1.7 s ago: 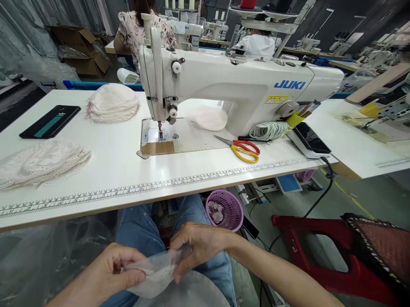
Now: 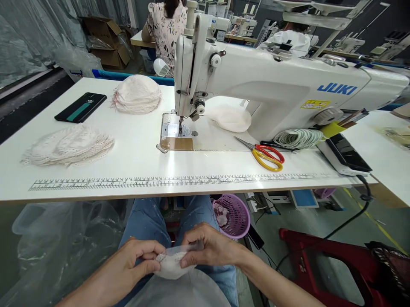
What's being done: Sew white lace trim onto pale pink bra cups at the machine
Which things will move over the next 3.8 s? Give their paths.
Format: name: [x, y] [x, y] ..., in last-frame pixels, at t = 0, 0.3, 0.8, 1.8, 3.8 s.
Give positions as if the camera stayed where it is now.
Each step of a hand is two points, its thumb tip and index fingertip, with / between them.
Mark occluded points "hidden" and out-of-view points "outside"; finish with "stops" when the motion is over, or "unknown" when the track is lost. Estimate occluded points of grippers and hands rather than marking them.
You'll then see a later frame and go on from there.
pale lace-trimmed mesh cup piece: [172, 263] [172, 263] [165, 269] [165, 270] [156, 264]
left hand: [162, 259]/[166, 261] [171, 262]/[168, 270] [168, 281]/[167, 277] [161, 270]/[155, 281] unknown
right hand: [180, 271]/[182, 262] [177, 270]/[181, 264] [172, 288]/[176, 271] [179, 285]/[184, 273] [185, 251]/[177, 252]

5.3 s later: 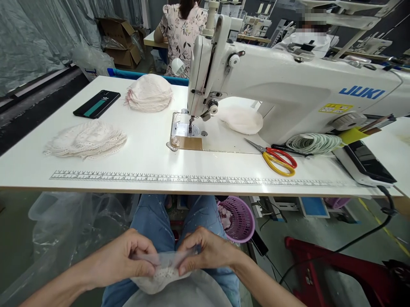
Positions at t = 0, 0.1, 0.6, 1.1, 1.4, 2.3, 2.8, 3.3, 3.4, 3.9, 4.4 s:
pale lace-trimmed mesh cup piece: [161, 272] [162, 273] [163, 270] [173, 205] [190, 171] [179, 161] [179, 159] [184, 164] [186, 165] stops
pale lace-trimmed mesh cup piece: hidden hidden hidden [201, 190] [252, 155] stops
left hand: [158, 269]/[155, 279] [159, 269]/[155, 278] [161, 266]/[154, 276] [190, 194]/[164, 200] [201, 155]/[193, 158] [173, 174]/[183, 182] [170, 176]/[182, 181] [175, 174]/[180, 183] stops
right hand: [182, 279]/[171, 269] [178, 276]/[169, 268] [180, 279]/[171, 269] [227, 168]/[216, 179] [219, 168]/[213, 133] [192, 174]/[190, 176] [197, 162]/[192, 169] [192, 205]/[191, 206] [187, 195]/[183, 190] [197, 201]/[194, 203] [195, 212]/[200, 195]

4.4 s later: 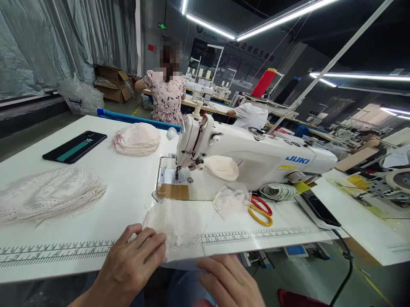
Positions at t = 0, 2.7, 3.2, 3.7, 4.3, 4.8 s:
pale lace-trimmed mesh cup piece: [176, 227] [179, 173] [177, 174] [177, 173] [176, 169] [151, 187]
left hand: [162, 245]/[168, 249] [177, 172]/[180, 180] [174, 183]/[177, 184] [168, 186]/[173, 187] [168, 166]/[172, 173] [142, 201]/[146, 212]

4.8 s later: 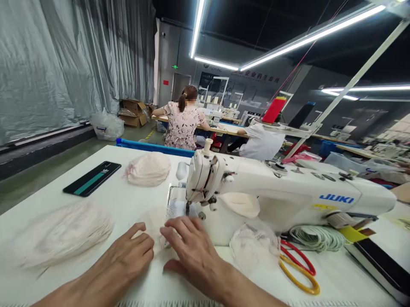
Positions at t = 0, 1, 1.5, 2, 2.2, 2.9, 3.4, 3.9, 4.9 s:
pale lace-trimmed mesh cup piece: [158, 229] hidden hidden outside outside hidden hidden hidden hidden
pale lace-trimmed mesh cup piece: [254, 248] [254, 248] [248, 250] outside outside outside outside hidden hidden
right hand: [166, 261]/[163, 238] outside [243, 254]/[236, 246] outside unknown

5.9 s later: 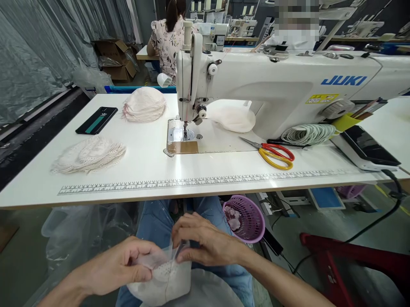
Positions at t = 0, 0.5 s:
left hand: [158, 274]/[168, 267] [158, 264]/[151, 279]
right hand: [174, 265]/[174, 250] [170, 285]/[177, 267]

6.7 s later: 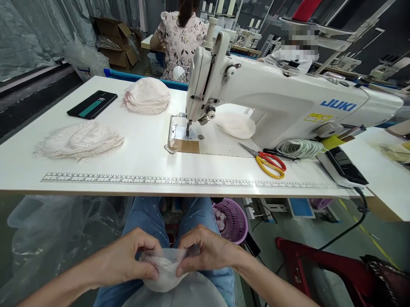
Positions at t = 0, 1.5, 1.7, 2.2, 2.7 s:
pale lace-trimmed mesh cup piece: [165, 269] [168, 260] [170, 258] [175, 260] [177, 262]
left hand: [158, 274]/[157, 274] [168, 257]/[165, 260] [170, 265]/[170, 256] [176, 256]/[170, 265] [177, 256]/[172, 268]
right hand: [178, 280]/[177, 270] [176, 272]/[183, 264] [178, 271]/[186, 263] [176, 272]/[191, 264] [179, 280]/[200, 266]

